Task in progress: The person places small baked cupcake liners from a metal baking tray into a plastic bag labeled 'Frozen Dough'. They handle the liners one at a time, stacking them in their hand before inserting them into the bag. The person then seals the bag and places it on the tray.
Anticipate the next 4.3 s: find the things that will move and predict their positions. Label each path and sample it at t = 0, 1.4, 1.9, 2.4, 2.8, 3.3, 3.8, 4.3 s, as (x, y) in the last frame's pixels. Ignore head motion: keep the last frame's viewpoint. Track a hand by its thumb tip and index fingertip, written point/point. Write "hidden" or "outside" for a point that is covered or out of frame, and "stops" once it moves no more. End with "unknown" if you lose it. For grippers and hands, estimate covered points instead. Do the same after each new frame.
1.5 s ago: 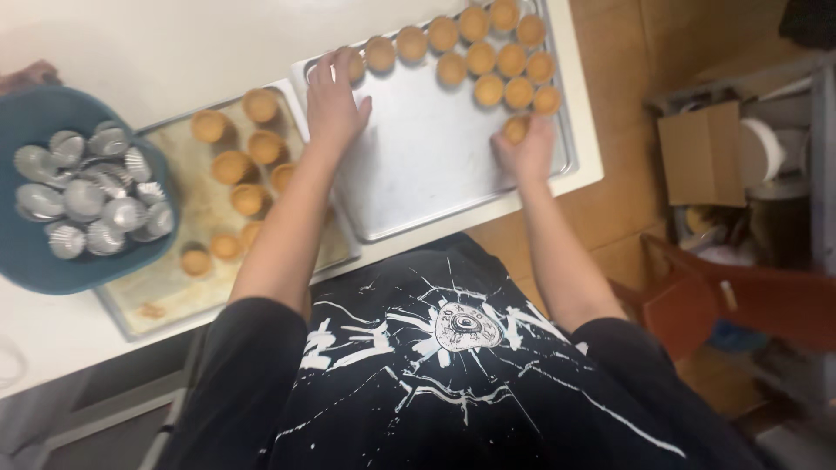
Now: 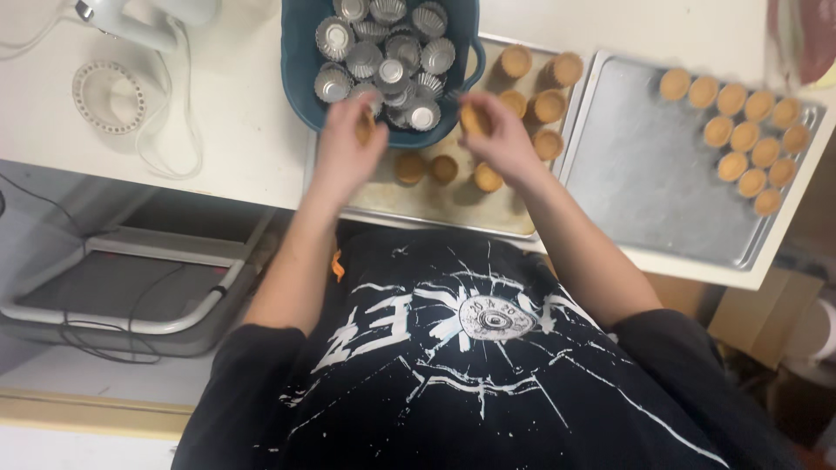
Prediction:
blue plastic basket of tart molds: (380, 63) (370, 50) outside outside stops
baked tart shell: (364, 127) (392, 140) stops
baked tart shell: (472, 120) (431, 131) stops
baked tart shell: (674, 85) (674, 85) (674, 85) (674, 85) (674, 85) (572, 134) (485, 175) (391, 121)
baked tart shell: (718, 131) (718, 131) (718, 131) (718, 131) (701, 74) (681, 137) (572, 179) (491, 127)
fluted metal tart mold: hidden hidden hidden hidden hidden (604, 148) (530, 177) hidden
left hand: (381, 130)/(372, 95) (326, 142)/(340, 147) (340, 103)/(358, 101) (400, 100)/(403, 91) (561, 95)/(568, 56) (568, 108)/(570, 82) (473, 147)/(489, 149) (410, 127)/(401, 86)
right hand: (462, 142)/(460, 101) (444, 116)/(453, 101) (525, 27)/(518, 27) (609, 26)/(618, 28) (626, 119)/(664, 90) (596, 155)/(594, 140) (546, 161)/(525, 163) (479, 142)/(483, 114)

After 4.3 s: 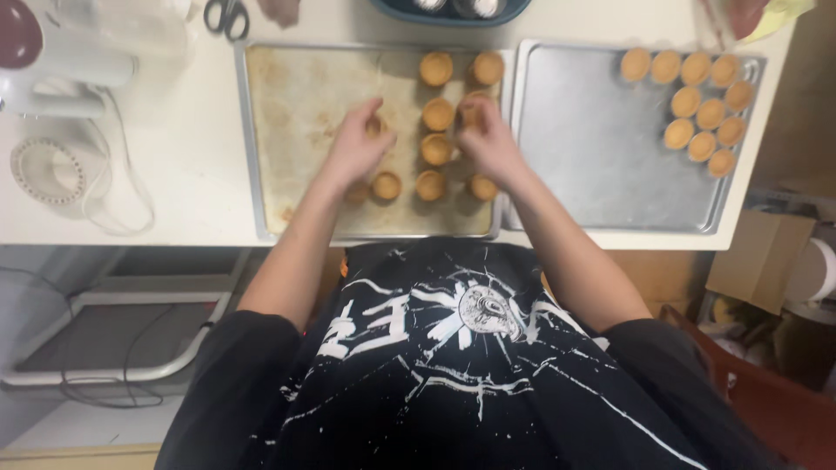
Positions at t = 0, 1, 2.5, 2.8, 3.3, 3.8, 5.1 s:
baked tart shell: (374, 125) hidden (322, 186) hidden hidden hidden hidden
baked tart shell: (470, 117) (424, 178) (424, 178) (424, 178) hidden hidden hidden
baked tart shell: (635, 65) (635, 65) (475, 174) outside (368, 184) (370, 184) (297, 187)
baked tart shell: (721, 162) (721, 162) (547, 179) (514, 36) (395, 184) hidden (328, 183)
baked tart shell: (678, 133) (678, 133) (678, 133) (678, 133) (678, 133) (678, 133) (644, 146)
left hand: (395, 130)/(381, 90) (423, 185)/(415, 148) (457, 141)/(476, 145) outside (382, 200)/(372, 152) (379, 202)/(376, 162) (609, 166)/(627, 125)
right hand: (465, 138)/(466, 109) (475, 170)/(490, 148) (561, 148)/(533, 148) outside/(508, 5) (407, 196)/(394, 165) (399, 200)/(387, 160) (642, 192)/(666, 145)

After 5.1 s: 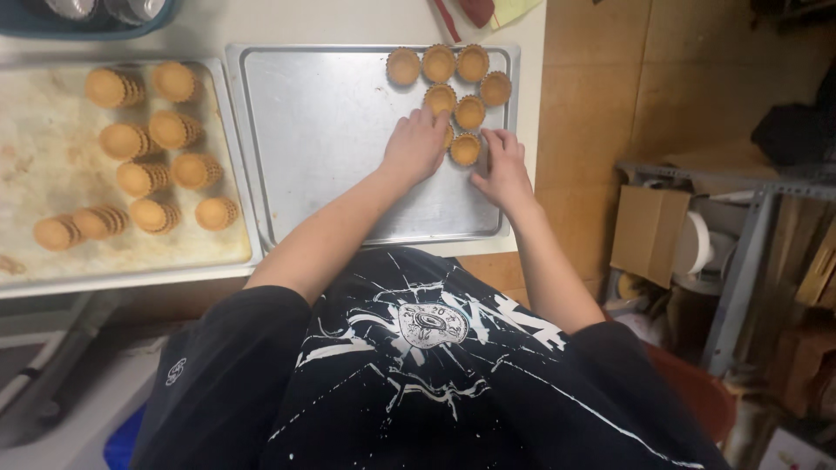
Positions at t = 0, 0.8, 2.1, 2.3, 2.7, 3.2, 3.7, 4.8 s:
baked tart shell: (444, 134) hidden (83, 143) (102, 141) (78, 141) (51, 158) stops
baked tart shell: hidden (448, 191) (145, 133) (137, 135) (121, 140) (99, 153) stops
baked tart shell: (402, 65) (402, 65) (402, 65) (402, 65) (402, 65) (402, 65) hidden (52, 134)
baked tart shell: (465, 149) (465, 149) (465, 149) (465, 149) (465, 149) (446, 134) (438, 200) (146, 120)
left hand: (438, 156)/(443, 114) (301, 190)/(301, 167) (113, 153)/(98, 113) (123, 153)/(109, 115) (98, 151)/(73, 115) (321, 108)/(321, 69) (388, 93)/(386, 81) (120, 131)/(99, 93)
right hand: (476, 180)/(486, 132) (440, 202)/(458, 178) (170, 148)/(157, 114) (150, 133)/(140, 120) (150, 181)/(131, 145) (437, 140)/(485, 125) (425, 212)/(440, 187) (194, 122)/(182, 86)

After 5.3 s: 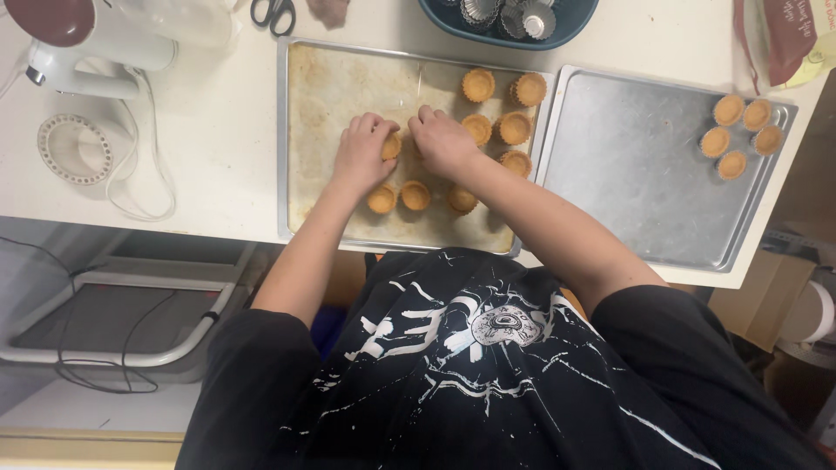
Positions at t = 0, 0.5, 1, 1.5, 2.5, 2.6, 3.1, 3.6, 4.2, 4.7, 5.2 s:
baked tart shell: (389, 146) (386, 141) (405, 157) (405, 157) (405, 157) (405, 157) hidden hidden hidden hidden hidden
baked tart shell: (470, 104) (433, 125) (401, 143) (401, 143) (401, 143) hidden hidden hidden hidden hidden hidden
baked tart shell: (715, 142) (715, 142) (715, 142) (657, 134) (538, 118) (545, 62) (429, 162) (434, 164) (429, 174) stops
baked tart shell: (731, 164) (731, 164) (731, 164) (661, 192) (607, 125) (586, 132) (468, 169) (476, 175) (486, 184) stops
baked tart shell: (756, 115) (756, 115) (756, 115) (756, 115) (756, 115) (756, 115) (756, 115) (756, 115) (756, 115) (705, 207) (678, 161)
left hand: (393, 162)/(395, 130) (392, 162)/(392, 123) (518, 148)/(522, 124) (669, 143)/(693, 127) (543, 111)/(535, 110) (549, 50)/(536, 35) (427, 166)/(427, 133) (430, 180)/(435, 142) (576, 165)/(587, 128) (697, 157)/(726, 112) (656, 213)/(652, 198)
right hand: (426, 153)/(418, 131) (427, 149)/(409, 119) (623, 174)/(648, 152) (629, 207)/(652, 176) (619, 95)/(585, 100) (621, 41)/(599, 49) (470, 177)/(458, 150) (465, 169)/(452, 154) (675, 171)/(709, 146) (685, 218)/(709, 188) (743, 253)/(713, 222)

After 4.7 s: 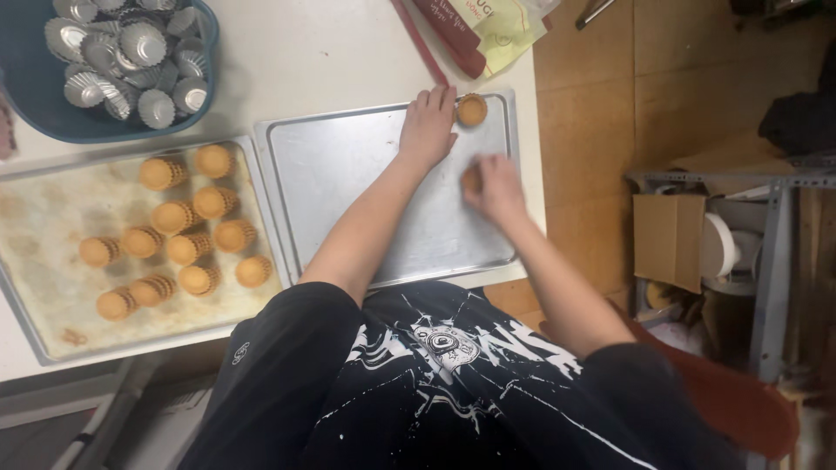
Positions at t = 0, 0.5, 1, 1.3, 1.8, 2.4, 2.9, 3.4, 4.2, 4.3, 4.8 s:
baked tart shell: hidden hidden hidden (170, 128) (176, 248) (201, 240) (237, 218) stops
baked tart shell: (470, 180) (411, 149) (340, 112) (291, 86) (212, 152) (132, 219) stops
baked tart shell: (472, 110) (472, 110) (472, 110) (472, 110) (472, 110) (472, 110) (498, 98) (424, 74) (248, 15) (253, 75) (252, 199)
fluted metal tart mold: hidden (400, 208) (297, 194) hidden hidden hidden hidden hidden hidden hidden hidden
fluted metal tart mold: hidden (470, 212) (356, 159) hidden hidden hidden hidden hidden hidden hidden hidden
left hand: (450, 136)/(449, 91) (399, 205)/(403, 189) (280, 176)/(293, 174) (195, 129)/(177, 102) (199, 257)/(182, 220) (211, 252)/(204, 218) (254, 236)/(241, 219) (305, 263)/(302, 236) (226, 311)/(214, 281) (216, 314)/(205, 286) (187, 318)/(180, 290)
right hand: (471, 193)/(478, 160) (485, 219)/(463, 195) (364, 138)/(347, 153) (263, 97)/(277, 81) (236, 252)/(206, 225) (336, 224)/(331, 190) (484, 100)/(517, 79) (470, 160)/(441, 152) (217, 35)/(224, 25) (228, 92)/(233, 78) (258, 225)/(238, 194)

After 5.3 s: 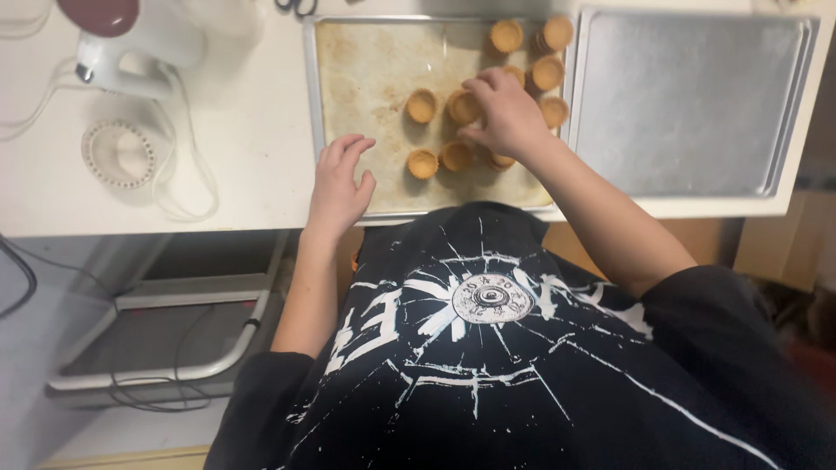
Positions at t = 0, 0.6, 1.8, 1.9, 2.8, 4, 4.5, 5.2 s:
baked tart shell: (422, 164) (414, 149) (456, 133) (457, 133) (461, 129) (448, 128) hidden hidden
baked tart shell: (464, 106) (449, 86) stops
stack of baked tart shells: (479, 135) (479, 135) (479, 135) (479, 135) (479, 135) (453, 129) (432, 133) (425, 141)
left hand: (365, 174)/(369, 144) (414, 183)/(406, 129) (453, 152)/(458, 102) (454, 154)/(460, 104) (459, 153)/(459, 102) (448, 152)/(449, 104) (439, 180)/(425, 114) (430, 135)/(432, 118)
right hand: (466, 134)/(468, 88) (547, 146)/(559, 141) (529, 138)/(535, 127) (524, 139)/(532, 127) (530, 153)/(544, 144) (461, 147)/(466, 102) (451, 150)/(442, 99) (467, 162)/(468, 149)

